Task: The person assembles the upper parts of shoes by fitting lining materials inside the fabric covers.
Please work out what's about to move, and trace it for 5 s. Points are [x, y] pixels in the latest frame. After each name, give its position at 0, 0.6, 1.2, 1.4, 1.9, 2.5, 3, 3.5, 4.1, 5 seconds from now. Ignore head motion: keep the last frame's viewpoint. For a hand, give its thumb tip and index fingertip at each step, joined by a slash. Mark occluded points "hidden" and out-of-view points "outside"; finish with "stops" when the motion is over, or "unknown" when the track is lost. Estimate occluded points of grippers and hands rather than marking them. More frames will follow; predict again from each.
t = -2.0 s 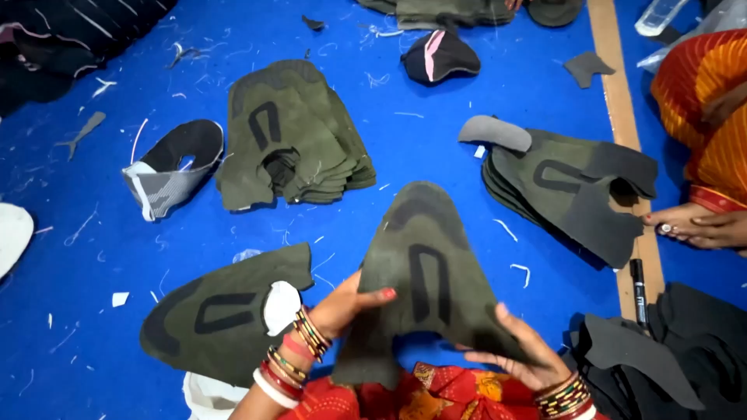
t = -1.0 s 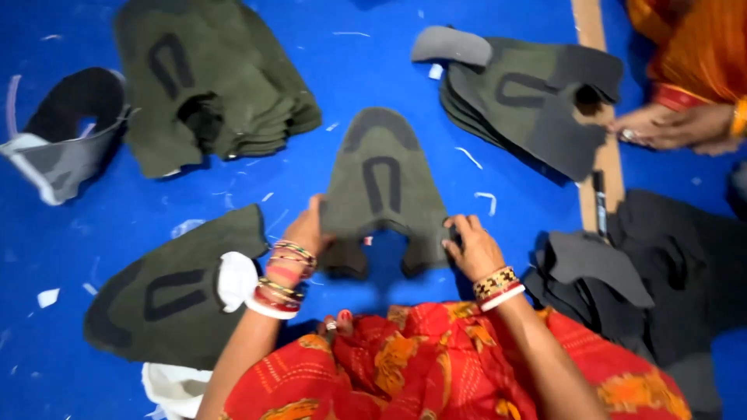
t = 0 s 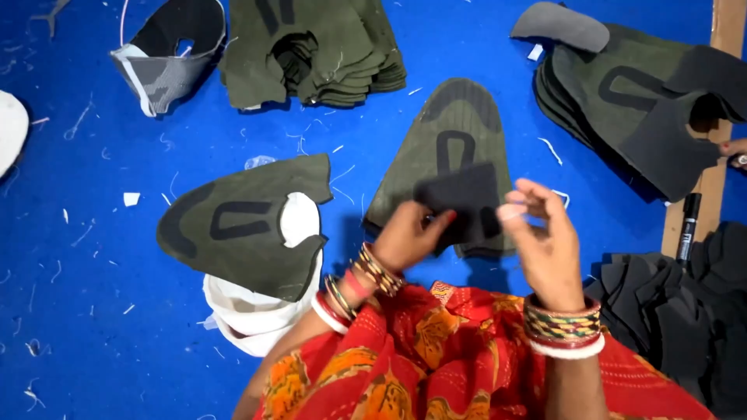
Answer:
dark grey lining piece: [462, 203] [499, 207] [485, 207] [486, 208] [486, 205] [495, 209] [485, 213] stops
dark grey lining piece: hidden hidden hidden hidden hidden hidden [664, 286] [573, 225] [417, 191] [401, 203]
left hand: [451, 224]/[444, 224] [460, 247]/[459, 217] [462, 247]/[458, 217] [464, 246]/[462, 228] [462, 243]/[462, 230] [458, 244]/[459, 233] [439, 227]/[439, 215] [508, 274]/[513, 213] [384, 204]/[383, 200] [368, 208]/[366, 202]
right hand: [517, 208]/[508, 191] [525, 227]/[532, 218] [510, 227]/[514, 220] [511, 229]/[515, 219] [512, 226]/[520, 217] [451, 200]/[472, 161] [618, 297]/[668, 276] [588, 246]/[600, 257] [428, 223]/[428, 218] [420, 224]/[418, 219]

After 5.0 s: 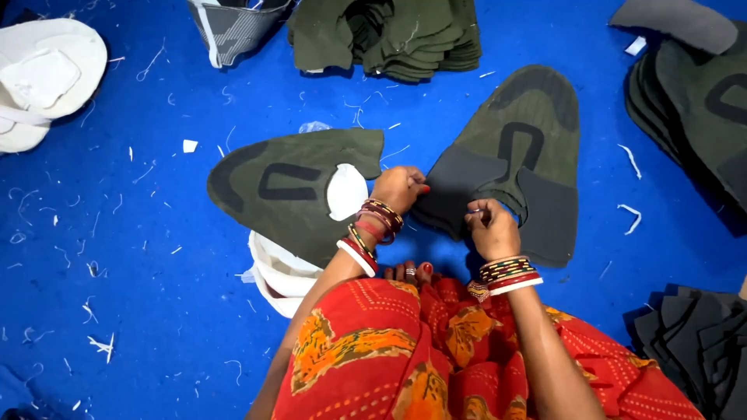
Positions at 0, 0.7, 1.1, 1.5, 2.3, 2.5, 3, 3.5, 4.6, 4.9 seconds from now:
olive green shoe upper: [293, 187] [293, 187] [293, 187] [288, 184] [556, 134] [551, 133] [578, 141] [686, 157] [492, 210] [551, 137]
olive green shoe upper: hidden hidden hidden hidden hidden hidden hidden [340, 142] [296, 161] [296, 161]
dark grey lining piece: [459, 187] [440, 192] [447, 182] [447, 182] [447, 182] [447, 182] [447, 182] [447, 182] hidden hidden
left hand: [422, 187]/[421, 180] [503, 209]/[505, 166] [361, 135]/[325, 95] [208, 177]/[183, 175] [597, 218]/[556, 146] [588, 198]/[547, 147] [582, 186]/[572, 171] [224, 137]/[234, 137] [451, 154]/[473, 170] [482, 156]/[487, 84]
right hand: [474, 212]/[472, 206] [487, 235]/[491, 234] [512, 249]/[515, 243] [478, 230]/[480, 226] [592, 198]/[566, 159] [588, 203]/[577, 167] [617, 174]/[591, 192] outside [578, 228]/[574, 199] [616, 186]/[644, 147]

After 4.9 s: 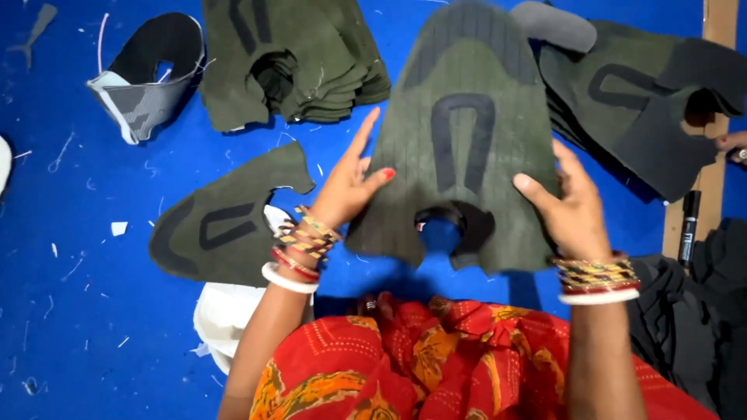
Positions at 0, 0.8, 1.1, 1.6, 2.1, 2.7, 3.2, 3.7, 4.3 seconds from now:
olive green shoe upper: [461, 146] [441, 166] stops
dark grey lining piece: hidden hidden [707, 334] [544, 270] [487, 215] [477, 216] [479, 215] [478, 217] [491, 223]
left hand: [393, 180]/[381, 116] [382, 210]/[385, 166] [387, 212]/[389, 185] [501, 284]/[504, 247] [451, 262]/[445, 229] [454, 260]/[448, 226] [453, 258]/[452, 246] [457, 262]/[454, 247] [424, 240]/[426, 229]
right hand: [513, 182]/[527, 144] [667, 259]/[676, 235] [674, 340]/[707, 318] [562, 247]/[563, 221] [511, 232]/[513, 220] [501, 228]/[505, 219] [503, 230]/[514, 218] [502, 234]/[518, 212] [499, 243]/[516, 210]

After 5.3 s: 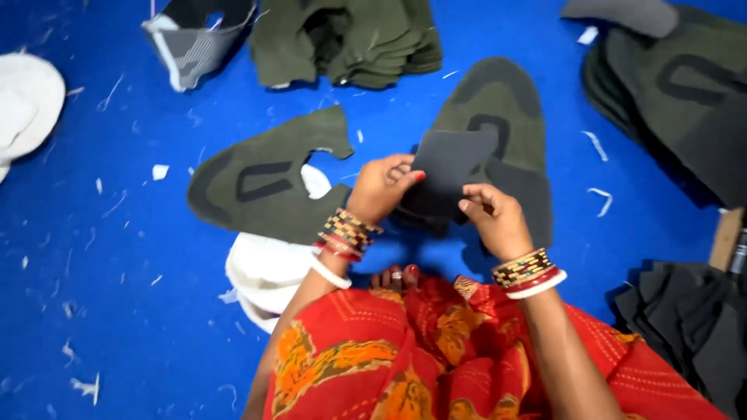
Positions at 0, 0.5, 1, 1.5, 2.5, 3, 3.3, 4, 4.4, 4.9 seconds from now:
olive green shoe upper: [268, 178] [268, 178] [268, 178] [268, 178] [399, 109] [476, 139] [471, 144] [658, 104] outside [612, 216]
olive green shoe upper: hidden hidden hidden hidden hidden hidden hidden [316, 126] [273, 173] [273, 173]
dark grey lining piece: [449, 171] [439, 182] [438, 180] [403, 180] [407, 213] stops
left hand: [420, 174]/[419, 162] [407, 175]/[406, 163] [415, 175]/[410, 161] [465, 182]/[467, 140] [377, 192]/[363, 165] [452, 232]/[444, 201] [451, 243]/[435, 216] [204, 177]/[213, 175] [176, 176]/[88, 211] [515, 266]/[571, 221]
right hand: [461, 204]/[464, 198] [454, 205]/[450, 198] [450, 207]/[449, 199] [455, 212]/[459, 212] [385, 189]/[391, 149] [493, 220]/[481, 196] [477, 220]/[481, 213] outside outside [690, 208]/outside

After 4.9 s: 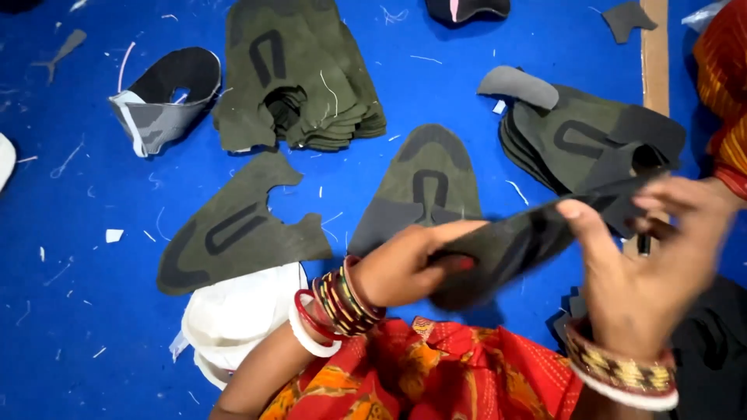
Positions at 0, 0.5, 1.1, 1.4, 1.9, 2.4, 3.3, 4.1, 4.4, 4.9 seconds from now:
olive green shoe upper: [531, 239] [451, 213] [430, 204] stops
dark grey lining piece: hidden hidden hidden hidden [657, 373] [479, 253] [462, 248] [463, 252] [475, 252] [475, 252]
left hand: [461, 271]/[495, 232] [394, 214]/[405, 172] [390, 211]/[387, 202] [366, 253]/[379, 214] [388, 245]/[391, 224] [469, 280]/[463, 278] [439, 289]/[436, 274] [425, 280]/[432, 265] [394, 248]/[400, 241] [381, 240]/[388, 230]
right hand: [561, 209]/[649, 190] [516, 233]/[523, 205] [470, 224]/[477, 213] [539, 257]/[537, 249] [641, 393]/[665, 382] [498, 279]/[522, 247] [480, 270]/[488, 260] [441, 244]/[462, 209] [530, 275]/[546, 249] unknown

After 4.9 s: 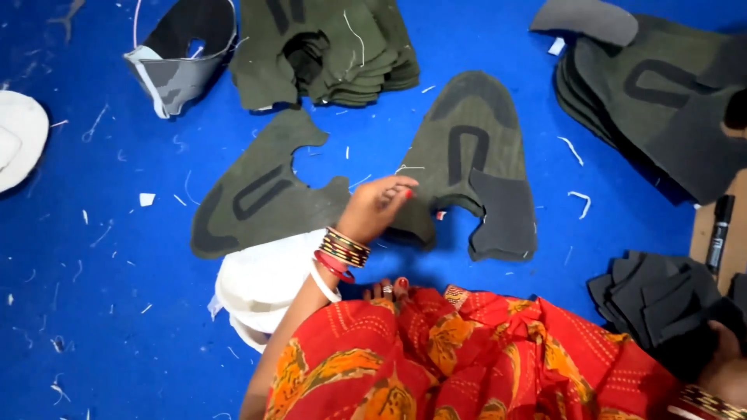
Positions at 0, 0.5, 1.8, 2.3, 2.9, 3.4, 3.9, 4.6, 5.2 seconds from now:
olive green shoe upper: [264, 191] [264, 191] [264, 191] [264, 191] [264, 191] [275, 179] [262, 170] [535, 176] [497, 128]
dark grey lining piece: hidden [669, 300] [408, 193] [400, 199] [402, 188] [434, 222] [434, 222] [434, 222] hidden
left hand: [405, 195]/[413, 184] [428, 207]/[436, 191] [396, 198]/[391, 190] [395, 198]/[390, 190] [458, 207]/[461, 162] [241, 189]/[207, 198] [231, 171]/[216, 138] [462, 179]/[478, 154] [438, 143]/[434, 81]

